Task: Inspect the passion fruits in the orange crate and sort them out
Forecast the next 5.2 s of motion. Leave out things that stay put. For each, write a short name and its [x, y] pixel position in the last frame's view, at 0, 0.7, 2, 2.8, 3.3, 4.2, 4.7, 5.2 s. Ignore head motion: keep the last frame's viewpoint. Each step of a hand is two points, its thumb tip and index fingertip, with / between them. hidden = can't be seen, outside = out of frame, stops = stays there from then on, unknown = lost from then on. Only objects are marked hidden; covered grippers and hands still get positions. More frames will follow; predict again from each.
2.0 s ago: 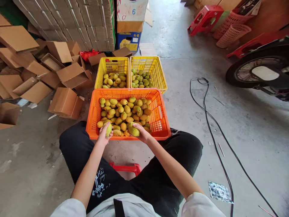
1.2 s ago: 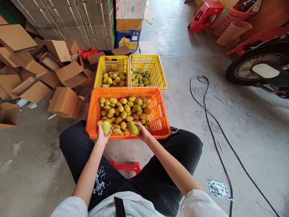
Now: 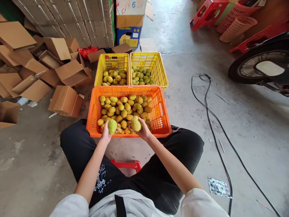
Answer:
left hand: [108, 120]/[114, 121] [115, 120]/[113, 122] [112, 122]/[117, 123] [111, 123]/[114, 124] [118, 124]/[115, 125] [114, 122]/[116, 123] [117, 123]/[114, 124] [112, 123]/[116, 122]

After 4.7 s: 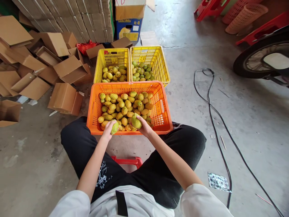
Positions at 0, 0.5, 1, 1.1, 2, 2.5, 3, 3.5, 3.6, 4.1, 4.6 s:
right hand: [135, 116]/[135, 116] [138, 115]/[134, 116] [131, 118]/[133, 119] [132, 118]/[133, 119] [130, 120]/[132, 120] [134, 117]/[132, 118] [132, 118]/[133, 118] [136, 116]/[134, 117] [137, 116]/[133, 117] [134, 116]/[135, 117] [138, 115]/[136, 118]

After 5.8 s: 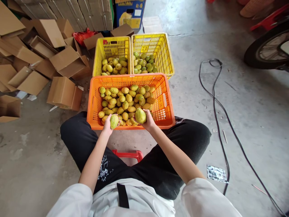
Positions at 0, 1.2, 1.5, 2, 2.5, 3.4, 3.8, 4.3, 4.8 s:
bumpy yellow-green passion fruit: [114, 121] [115, 121] [113, 120] [114, 124] [110, 125] stops
large green-yellow passion fruit: [140, 116] [135, 118] [135, 120] [135, 123] stops
left hand: [112, 114]/[117, 113] [114, 113]/[115, 113] [110, 113]/[115, 112] [116, 116]/[112, 117] [107, 117]/[112, 118] [106, 117]/[110, 119] [111, 119]/[107, 120] [106, 118]/[109, 118] [110, 118]/[110, 119]
right hand: [142, 109]/[138, 110] [137, 112]/[134, 111] [137, 114]/[133, 113] [136, 117]/[136, 116] [137, 116]/[132, 119] stops

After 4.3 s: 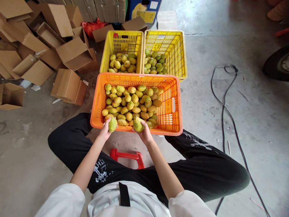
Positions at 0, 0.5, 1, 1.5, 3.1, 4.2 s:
large green-yellow passion fruit: [138, 125] [139, 126] [141, 125] [141, 127] [117, 55] hidden
left hand: [111, 118]/[114, 118] [115, 118]/[114, 119] [111, 116]/[113, 119] [111, 116]/[115, 120] [112, 121]/[114, 119] [134, 164]/[131, 164]
right hand: [140, 121]/[138, 119] [141, 119]/[138, 119] [144, 120]/[138, 119] [144, 119]/[138, 120] [138, 117]/[139, 118] [143, 123]/[143, 126]

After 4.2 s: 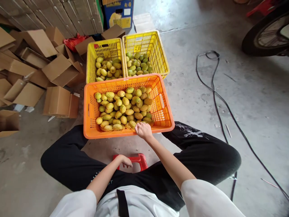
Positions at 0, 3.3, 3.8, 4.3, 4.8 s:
left hand: [135, 169]/[131, 169] [107, 111]/[108, 110] unknown
right hand: [136, 125]/[137, 128] [128, 126]/[130, 126] [127, 118]/[129, 120] [127, 106]/[128, 107] [140, 90]/[140, 91]

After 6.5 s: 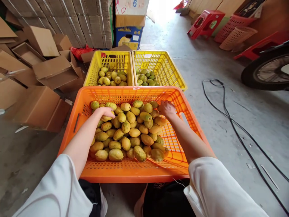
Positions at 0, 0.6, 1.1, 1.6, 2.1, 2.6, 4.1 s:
pale yellow passion fruit: [107, 116] [110, 104] [117, 107] [122, 107] [115, 104] [120, 107] [107, 120]
smooth round yellow passion fruit: hidden [136, 98] [132, 104] [133, 105] [135, 102] [131, 105] [140, 123]
left hand: [115, 119]/[112, 113] [107, 92]/[109, 98] [114, 99]/[118, 102] [119, 97]/[121, 101] [115, 95]/[117, 98] [120, 100]/[120, 102] [102, 104]/[108, 110]
right hand: [160, 111]/[160, 104] [138, 93]/[134, 95] [134, 97]/[131, 99] [129, 98]/[130, 99] [132, 94]/[133, 95] [131, 97]/[130, 100] [137, 109]/[136, 112]

